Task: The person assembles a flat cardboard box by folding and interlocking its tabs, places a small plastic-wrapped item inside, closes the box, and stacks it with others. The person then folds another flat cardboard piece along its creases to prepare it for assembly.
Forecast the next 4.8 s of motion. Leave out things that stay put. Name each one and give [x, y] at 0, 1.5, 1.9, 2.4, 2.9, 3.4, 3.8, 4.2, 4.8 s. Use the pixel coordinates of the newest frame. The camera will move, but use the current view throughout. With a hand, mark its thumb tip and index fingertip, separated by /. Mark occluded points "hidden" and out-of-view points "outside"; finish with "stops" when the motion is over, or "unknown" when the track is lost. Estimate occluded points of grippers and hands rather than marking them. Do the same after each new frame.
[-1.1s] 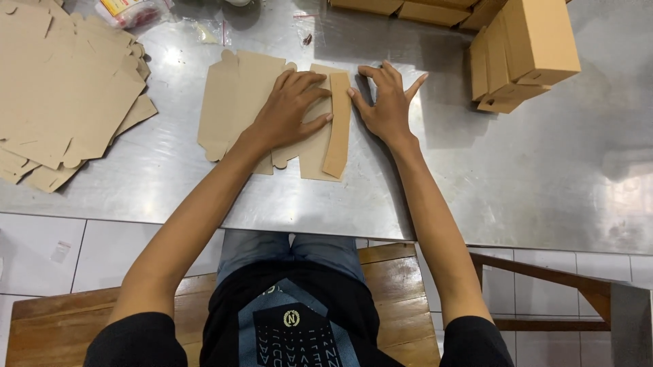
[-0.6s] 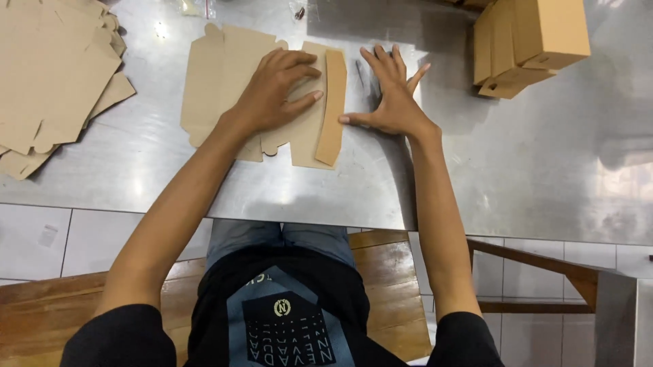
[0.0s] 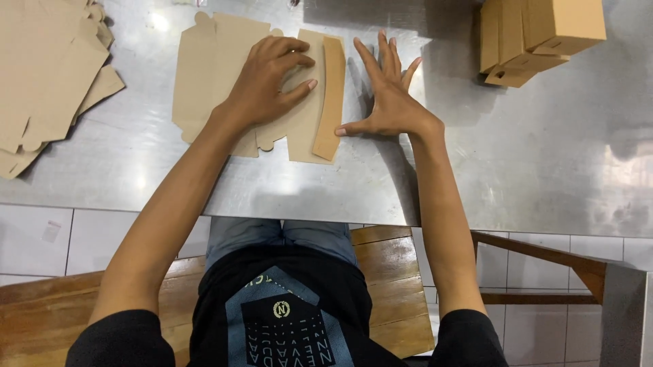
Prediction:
flat brown cardboard box blank: [258, 89] [256, 87] [256, 83] [241, 75] [260, 124] [253, 105] stops
left hand: [313, 83]/[312, 66] [222, 49]/[196, 18] [194, 26]/[191, 15] [109, 144]/[120, 95] [309, 146]/[303, 85] [315, 146]/[319, 81] [325, 164]/[330, 76] [323, 165]/[324, 74] [316, 170]/[323, 75]
right hand: [335, 137]/[355, 40] [331, 117]/[349, 50] [324, 102]/[346, 47] [355, 77]/[362, 69] [343, 132]/[354, 97] [330, 144]/[343, 83] [326, 154]/[345, 73] [326, 119]/[351, 40] [329, 87]/[356, 28]

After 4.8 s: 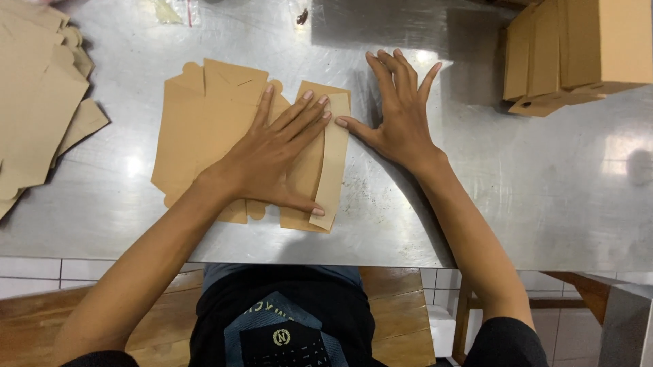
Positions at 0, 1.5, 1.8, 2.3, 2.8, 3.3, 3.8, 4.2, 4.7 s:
right hand: [338, 121]/[370, 58] [344, 120]/[378, 63] [344, 134]/[373, 68] [333, 179]/[359, 78] [323, 212]/[341, 98] [331, 179]/[360, 74] [344, 120]/[371, 68] [338, 160]/[361, 77] [324, 209]/[335, 100]

